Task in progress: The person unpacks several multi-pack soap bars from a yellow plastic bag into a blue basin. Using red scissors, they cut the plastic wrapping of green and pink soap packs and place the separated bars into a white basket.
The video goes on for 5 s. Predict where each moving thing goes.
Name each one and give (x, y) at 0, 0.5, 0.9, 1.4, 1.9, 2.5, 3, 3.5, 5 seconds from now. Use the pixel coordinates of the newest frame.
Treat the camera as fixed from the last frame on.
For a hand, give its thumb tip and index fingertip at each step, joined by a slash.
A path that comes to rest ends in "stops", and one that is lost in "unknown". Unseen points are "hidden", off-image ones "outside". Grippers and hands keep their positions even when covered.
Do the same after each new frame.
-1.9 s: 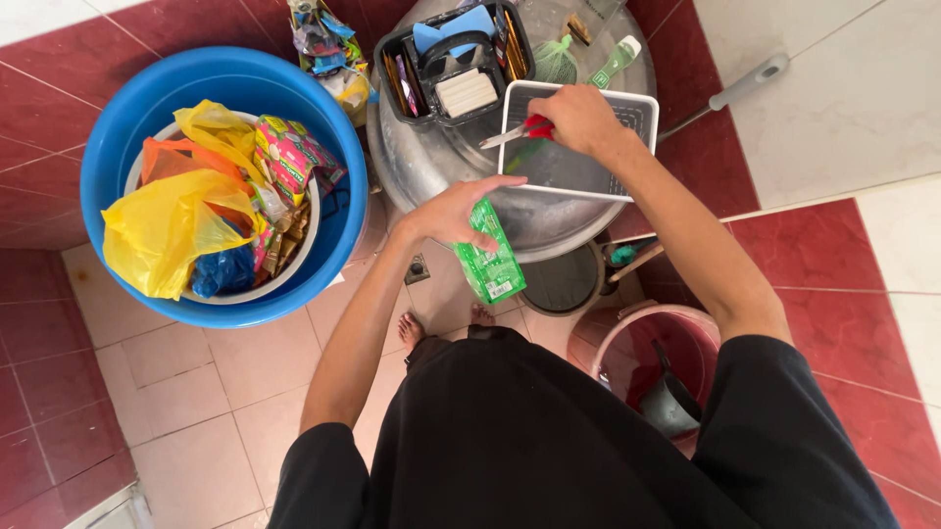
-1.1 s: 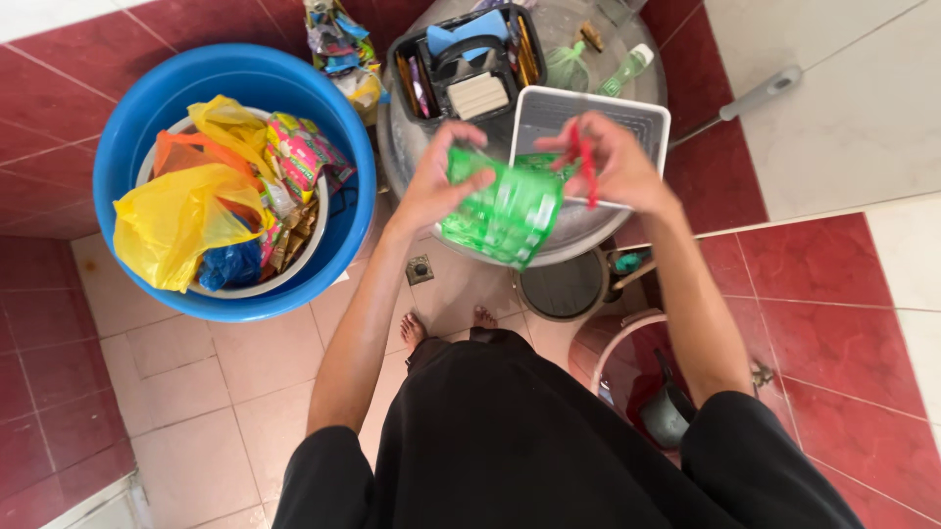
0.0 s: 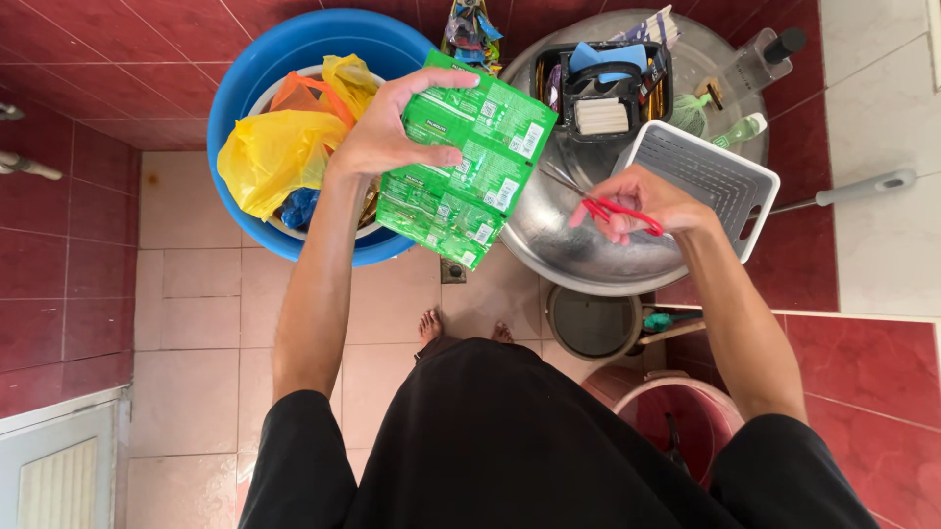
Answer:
red-handled scissors: (593, 203) (573, 200) (573, 201) (579, 202) (574, 201) (570, 200) (569, 199) (576, 194) (557, 190)
green multi-pack sheet: (468, 162) (467, 168) (467, 169) (471, 170) (477, 176) (483, 183) (492, 186) (501, 187) (514, 207)
left hand: (462, 163)/(474, 84) (465, 170)/(478, 92) (464, 173)/(480, 93) (470, 175)/(489, 95) (479, 181)/(499, 102) (487, 187)/(504, 109) (498, 194)/(517, 116) (508, 196)/(529, 120) (533, 216)/(551, 135)
right hand: (606, 237)/(579, 222) (581, 228)/(561, 219) (580, 227)/(569, 224) (585, 234)/(573, 220) (580, 232)/(569, 220) (572, 225)/(566, 219) (565, 218)/(560, 216) (568, 217)/(569, 214) (549, 212)/(551, 211)

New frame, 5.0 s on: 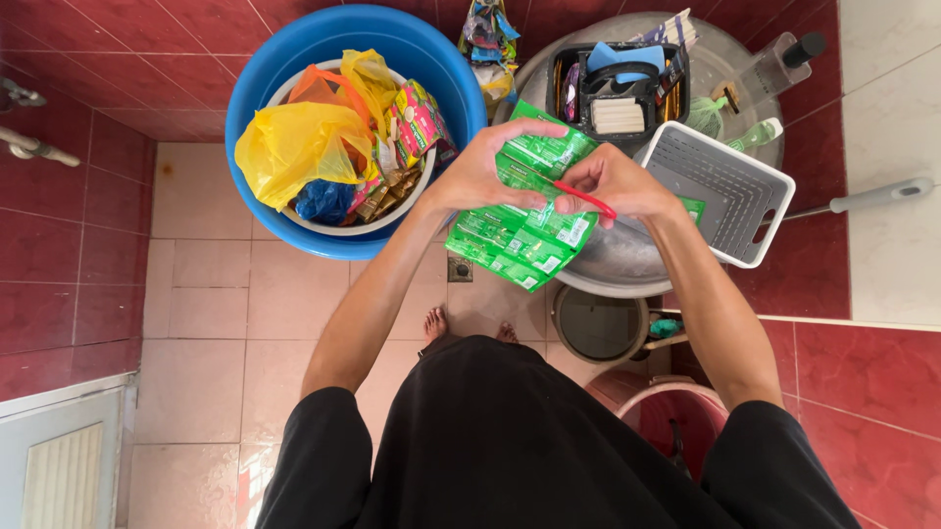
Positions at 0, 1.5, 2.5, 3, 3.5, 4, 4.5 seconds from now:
red-handled scissors: (566, 188) (714, 134) (718, 186) (662, 130) (603, 140) (583, 189) (577, 184)
green multi-pack sheet: (523, 203) (555, 198) (612, 200) (562, 153) (475, 148) (466, 144) (474, 142)
left hand: (542, 212)/(562, 133) (561, 197)/(599, 127) (619, 191)/(632, 129) (551, 127)/(536, 68) (472, 150)/(477, 74) (461, 151)/(479, 69) (472, 148)/(492, 68)
right hand: (558, 209)/(560, 209) (674, 148)/(689, 107) (702, 205)/(718, 187) (606, 139)/(638, 141) (593, 158)/(574, 157) (586, 215)/(568, 209) (577, 208)/(562, 206)

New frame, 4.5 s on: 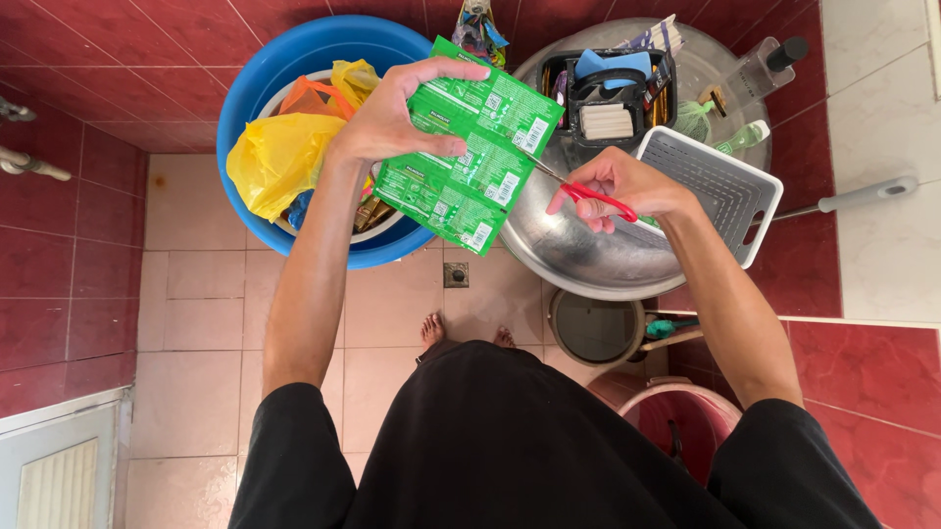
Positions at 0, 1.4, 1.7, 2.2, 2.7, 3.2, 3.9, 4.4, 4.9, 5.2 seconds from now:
green multi-pack sheet: (468, 148) (476, 160) (483, 165) (497, 172) (499, 179) (505, 181) (507, 178) (514, 183) stops
left hand: (465, 155)/(483, 77) (476, 166)/(497, 91) (486, 173)/(508, 98) (500, 177)/(522, 104) (504, 185)/(526, 114) (510, 187)/(530, 117) (495, 180)/(506, 111) (509, 182)/(520, 111) (515, 188)/(528, 116) (516, 187)/(528, 115)
right hand: (571, 212)/(556, 210) (578, 222)/(569, 215) (573, 219)/(567, 215) (567, 214)/(563, 212) (568, 218)/(564, 215) (565, 217)/(565, 210) (573, 215)/(573, 210) (600, 209)/(590, 208) (588, 212)/(578, 207) (587, 209)/(576, 203)

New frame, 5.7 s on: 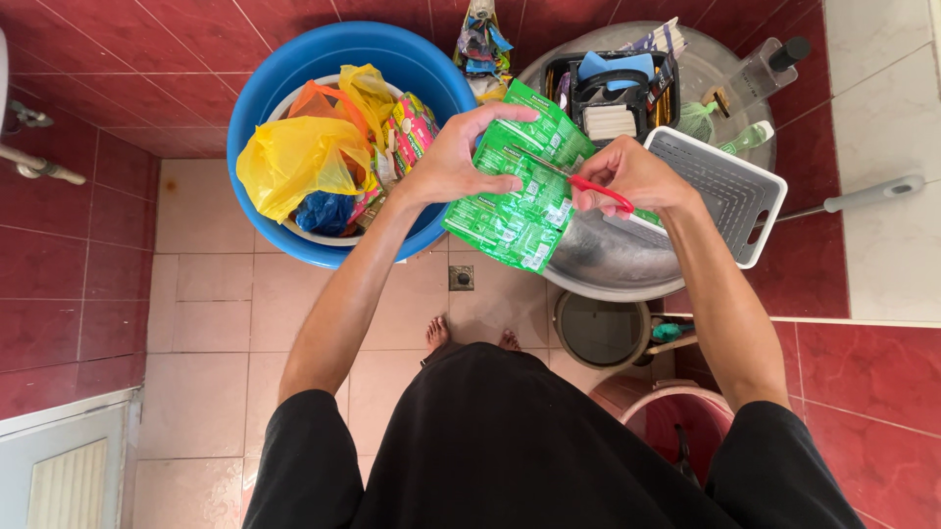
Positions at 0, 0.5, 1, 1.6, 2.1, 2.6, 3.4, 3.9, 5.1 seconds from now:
red-handled scissors: (576, 181) (571, 180) (570, 180) (573, 181) (657, 173) (728, 181) (614, 121) (583, 212) (575, 202)
green multi-pack sheet: (518, 185) (522, 192) (527, 198) (529, 204) (568, 222) (591, 212) (506, 147) (490, 119) (496, 127)
green packet strip: hidden hidden hidden hidden (619, 161) (698, 218) stops
left hand: (523, 189)/(535, 119) (527, 194)/(541, 125) (535, 200)/(549, 133) (540, 207)/(559, 137) (585, 216)/(622, 148) (605, 208)/(630, 115) (490, 173)/(499, 106) (467, 163)/(488, 72) (477, 170)/(496, 83)
right hand: (576, 205)/(577, 200) (585, 208)/(574, 201) (579, 207)/(569, 202) (581, 208)/(574, 201) (632, 196)/(642, 161) (699, 205)/(718, 181) (581, 148)/(587, 133) (587, 242)/(568, 231) (581, 227)/(563, 224)

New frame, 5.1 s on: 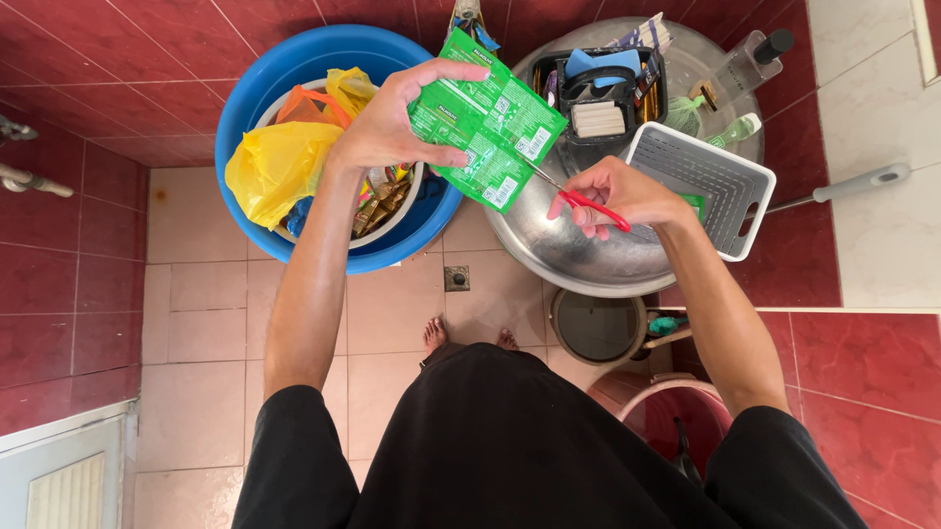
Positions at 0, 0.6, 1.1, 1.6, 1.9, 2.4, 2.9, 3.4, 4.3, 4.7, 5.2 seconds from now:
green multi-pack sheet: (487, 122) (486, 121) (494, 127) (504, 132) (509, 136) (513, 140) (519, 156) (516, 168) (514, 178) (519, 184) (519, 191)
left hand: (468, 165)/(485, 78) (466, 164)/(483, 75) (479, 168)/(495, 80) (487, 173)/(504, 88) (491, 176)/(510, 92) (494, 181)/(514, 98) (508, 194)/(531, 115) (508, 199)/(532, 118) (503, 209)/(526, 134) (506, 204)/(527, 126) (507, 203)/(522, 117)
right hand: (575, 220)/(556, 217) (585, 223)/(570, 216) (568, 217)/(568, 217) (574, 215)/(569, 212) (569, 213)/(567, 212) (568, 211)/(564, 207) (559, 202)/(564, 206) (576, 205)/(573, 220) (545, 213)/(555, 226) (543, 216)/(550, 219) (545, 222)/(548, 218)

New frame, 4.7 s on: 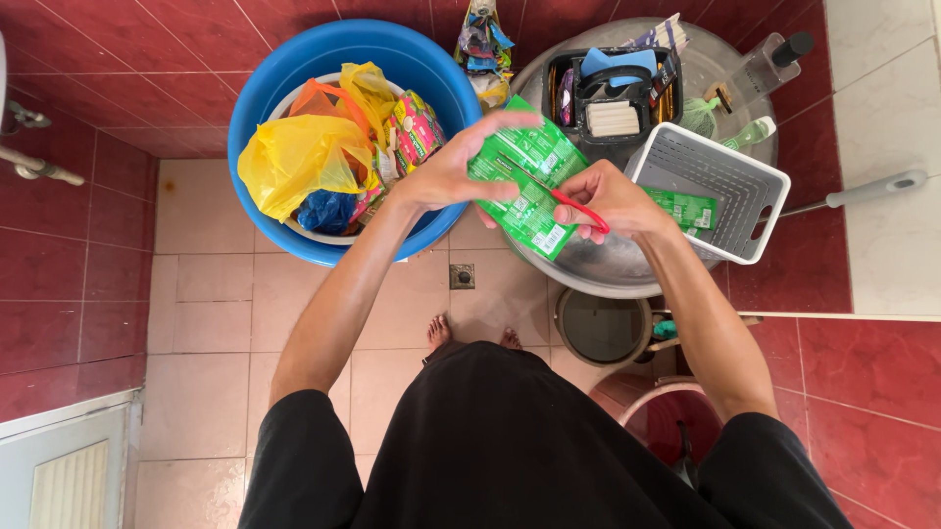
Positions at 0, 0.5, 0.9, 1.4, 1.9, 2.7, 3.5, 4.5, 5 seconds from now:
red-handled scissors: (559, 195) (558, 197) (559, 194) (557, 191) (705, 148) (771, 203) (434, 167) (387, 151) (445, 154)
green multi-pack sheet: (528, 181) (527, 187) (535, 194) (543, 202) (596, 180) (708, 206) (662, 202) stops
pink and yellow pack: (416, 125) (416, 125) (416, 125) (416, 125) (416, 125) (416, 125) (416, 125) (363, 164) (433, 150)
left hand: (515, 200)/(537, 123) (516, 199)/(532, 114) (527, 209)/(537, 108) (533, 213)/(551, 127) (591, 187)/(605, 106) (675, 183)/(688, 156) (373, 212)/(358, 196) (333, 148)/(335, 147) (410, 134)/(407, 131)
right hand: (551, 213)/(557, 217) (552, 220)/(555, 216) (556, 218)/(551, 213) (555, 216)/(552, 211) (672, 156)/(669, 151) (742, 216)/(758, 189) (423, 182)/(427, 169) (364, 174)/(381, 144) (419, 166)/(431, 139)

